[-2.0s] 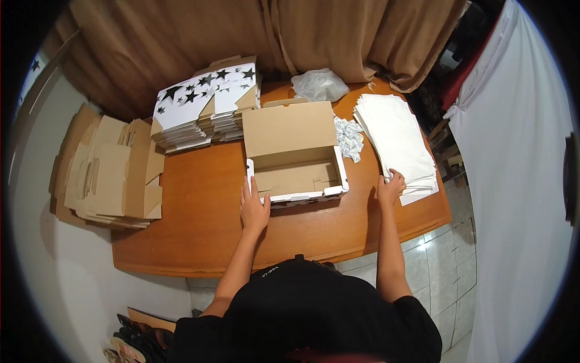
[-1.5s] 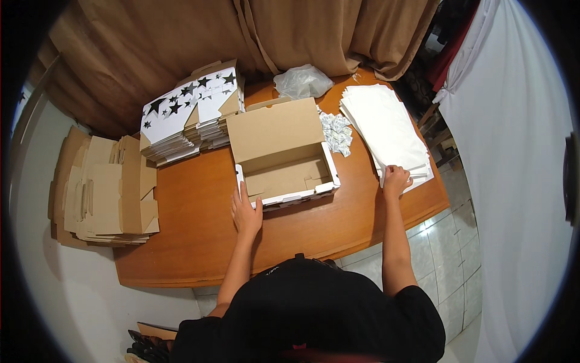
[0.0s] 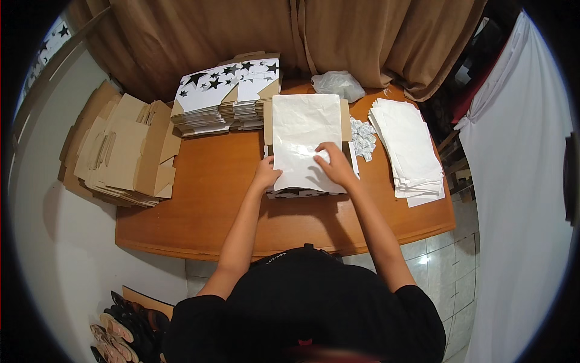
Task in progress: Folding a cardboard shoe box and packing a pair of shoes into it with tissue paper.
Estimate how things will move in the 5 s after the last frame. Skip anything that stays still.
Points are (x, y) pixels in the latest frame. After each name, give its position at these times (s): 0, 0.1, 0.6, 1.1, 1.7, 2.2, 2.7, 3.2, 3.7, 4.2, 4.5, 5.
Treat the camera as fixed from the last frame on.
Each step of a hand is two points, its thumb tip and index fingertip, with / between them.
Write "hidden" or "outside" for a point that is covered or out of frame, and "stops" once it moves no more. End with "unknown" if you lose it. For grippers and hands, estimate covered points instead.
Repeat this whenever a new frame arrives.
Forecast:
star-patterned cardboard shoe box: (310, 162) (310, 161) (308, 160) (308, 160) (308, 160) (308, 160) (308, 160) (308, 160) (309, 163) (304, 167) (290, 176) (269, 182)
white tissue paper sheet: (307, 142) (309, 142) (310, 146) (305, 141) (307, 142) (306, 141) (307, 144) (307, 145) (309, 146) (302, 151) (288, 160) (264, 162)
left hand: (282, 172)/(277, 158) (282, 173)/(277, 158) (318, 192)/(309, 181) (325, 183)/(306, 186) (328, 188)/(310, 188) (325, 200)/(316, 189) (319, 206)/(309, 192) (317, 197)/(304, 186) (305, 208)/(300, 191) (305, 210)/(292, 202) (292, 221)/(281, 209) (273, 226)/(267, 204)
right hand: (316, 158)/(319, 151) (322, 151)/(326, 142) (322, 148)/(321, 133) (320, 147)/(321, 132) (323, 154)/(322, 136) unknown

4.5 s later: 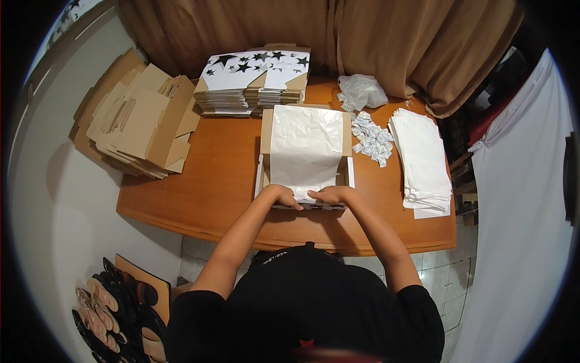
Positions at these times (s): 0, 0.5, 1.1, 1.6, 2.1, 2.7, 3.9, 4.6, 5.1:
star-patterned cardboard shoe box: (305, 169) (288, 169) (266, 175) stops
white tissue paper sheet: (306, 152) (284, 149) (264, 167) stops
floral beige espadrille mule: hidden hidden (92, 317) (92, 317) (91, 314) (83, 336) (107, 362) (94, 307) (98, 299)
floral beige espadrille mule: hidden hidden (105, 318) (105, 318) (105, 318) (100, 315) (86, 303) (97, 322) (98, 308)
left hand: (300, 213)/(290, 201) (281, 215)/(278, 193) (146, 277)/(141, 271) (109, 327)/(110, 331) (102, 325)/(107, 325) (107, 342)/(100, 336) outside/(118, 362) (107, 336)/(101, 341) (104, 343)/(103, 353)
right hand: (306, 196)/(318, 201) (283, 198)/(295, 190) (163, 263)/(161, 255) (125, 304)/(123, 298) (115, 311)/(109, 298) (115, 323)/(106, 303) (88, 292)/(94, 296) (95, 310)/(95, 302) (97, 301)/(96, 291)

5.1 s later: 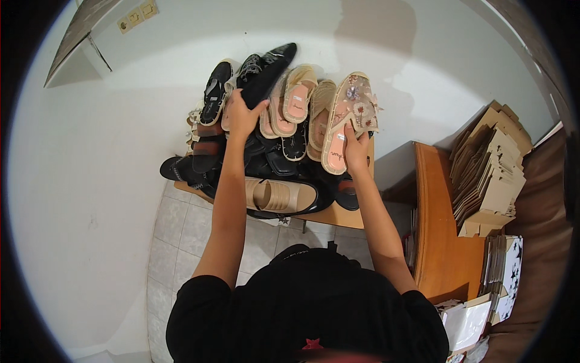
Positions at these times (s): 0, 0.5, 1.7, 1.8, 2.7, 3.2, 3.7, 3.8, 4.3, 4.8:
floral beige espadrille mule: (348, 123) (350, 127) (360, 127) (357, 125) (345, 125) (342, 119) (363, 133) (372, 142) (354, 138) (262, 90)
floral beige espadrille mule: (343, 127) (345, 131) (355, 130) (351, 127) (333, 126) (331, 120) (354, 134) (364, 142) (346, 137) (281, 81)
pair of black embroidered flats: (263, 77) (250, 72) (190, 57) (185, 59) (243, 75) (234, 68) (239, 72) stops
left hand: (264, 102)/(241, 92) (247, 95)/(231, 90) (187, 90)/(168, 82) (181, 90)/(164, 81) (262, 102)/(240, 89) (260, 96)/(241, 87) (271, 106)/(260, 92) (272, 105)/(260, 89) (324, 141)/(326, 134) (254, 95)/(260, 89)
right hand: (347, 123)/(352, 119) (351, 128)/(355, 124) (362, 129)/(363, 127) (359, 127)/(361, 125) (348, 125)/(351, 126) (344, 121)/(347, 123) (366, 136)/(367, 137) (377, 143)/(375, 143) (355, 145)/(355, 140) (311, 146)/(330, 127)

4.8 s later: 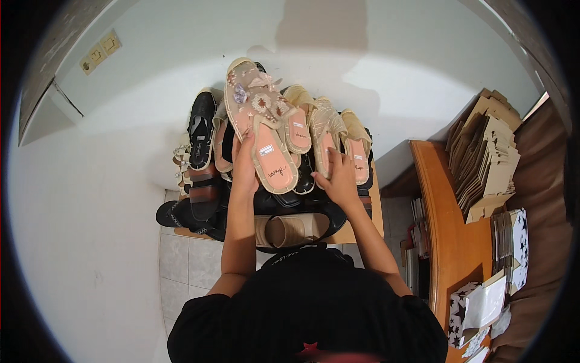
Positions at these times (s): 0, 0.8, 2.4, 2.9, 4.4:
floral beige espadrille mule: (260, 125) (262, 125) (296, 113) (303, 114) hidden
floral beige espadrille mule: (283, 113) (281, 123) (288, 124) (292, 124) hidden
beige mesh espadrille mule: (326, 136) (333, 135) (339, 128) (355, 130) (282, 117)
beige mesh espadrille mule: hidden hidden (337, 150) (348, 158) (326, 152)
left hand: (251, 132)/(255, 122) (263, 140)/(256, 121) (315, 152)/(313, 146) (329, 154)/(321, 142) (292, 142)/(290, 122)
right hand: (317, 173)/(333, 149) (317, 176)/(340, 150) (335, 156)/(349, 141) (355, 176)/(368, 152) (301, 192)/(339, 151)

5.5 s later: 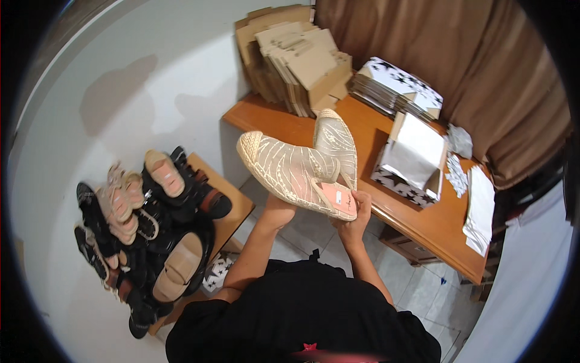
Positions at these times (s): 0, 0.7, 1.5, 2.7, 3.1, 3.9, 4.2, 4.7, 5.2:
beige mesh espadrille mule: (297, 175) (370, 119) (410, 141) (431, 136) (422, 142) (410, 156) (405, 165) (400, 173) (406, 172)
beige mesh espadrille mule: (336, 150) (449, 175) (425, 148) (430, 142) (422, 147) (411, 147) (406, 158) (403, 167) (411, 168)
left hand: (301, 188)/(297, 170) (360, 115)/(366, 114) (406, 130)/(415, 142) (416, 129)/(414, 125) (412, 140)/(403, 133) (374, 161)/(377, 156) (374, 160)/(379, 151) (374, 161)/(379, 149) (397, 173)/(400, 156)
right hand: (335, 205)/(354, 193) (432, 189)/(436, 181) (429, 139)/(431, 134) (429, 151)/(429, 140) (420, 152)/(421, 141) (412, 174)/(415, 158) (405, 181)/(408, 163) (400, 184)/(400, 167) (400, 187)/(401, 165)

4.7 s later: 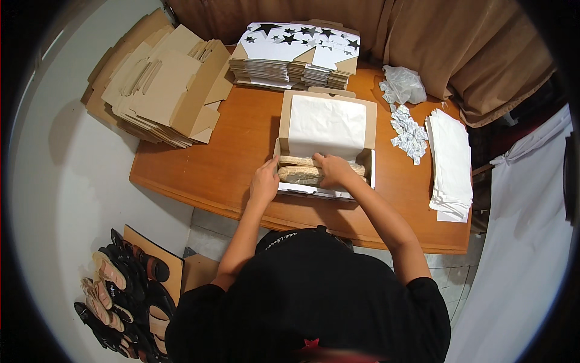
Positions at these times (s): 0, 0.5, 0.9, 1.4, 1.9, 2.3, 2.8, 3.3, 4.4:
white tissue paper sheet: (326, 132) (326, 132) (326, 132) (326, 132) (326, 132) (328, 130) (325, 131) (328, 153) (324, 169)
small white silica gel packet: hidden hidden hidden (411, 161) (410, 156) (337, 151) hidden hidden hidden
left hand: (274, 173)/(277, 154) (309, 178)/(307, 154) (356, 171)/(355, 151) (374, 191)/(378, 171) (366, 162)/(370, 154) (297, 124)/(291, 112) (303, 125)/(293, 109) (295, 156)/(299, 149) (320, 210)/(312, 187)
right hand: (323, 184)/(317, 160) (324, 186)/(320, 155) (377, 162)/(381, 148) (407, 162)/(415, 159) (411, 157)/(410, 157) (341, 155)/(340, 150) (354, 127)/(368, 116) (361, 160)/(361, 157) (325, 206)/(333, 189)

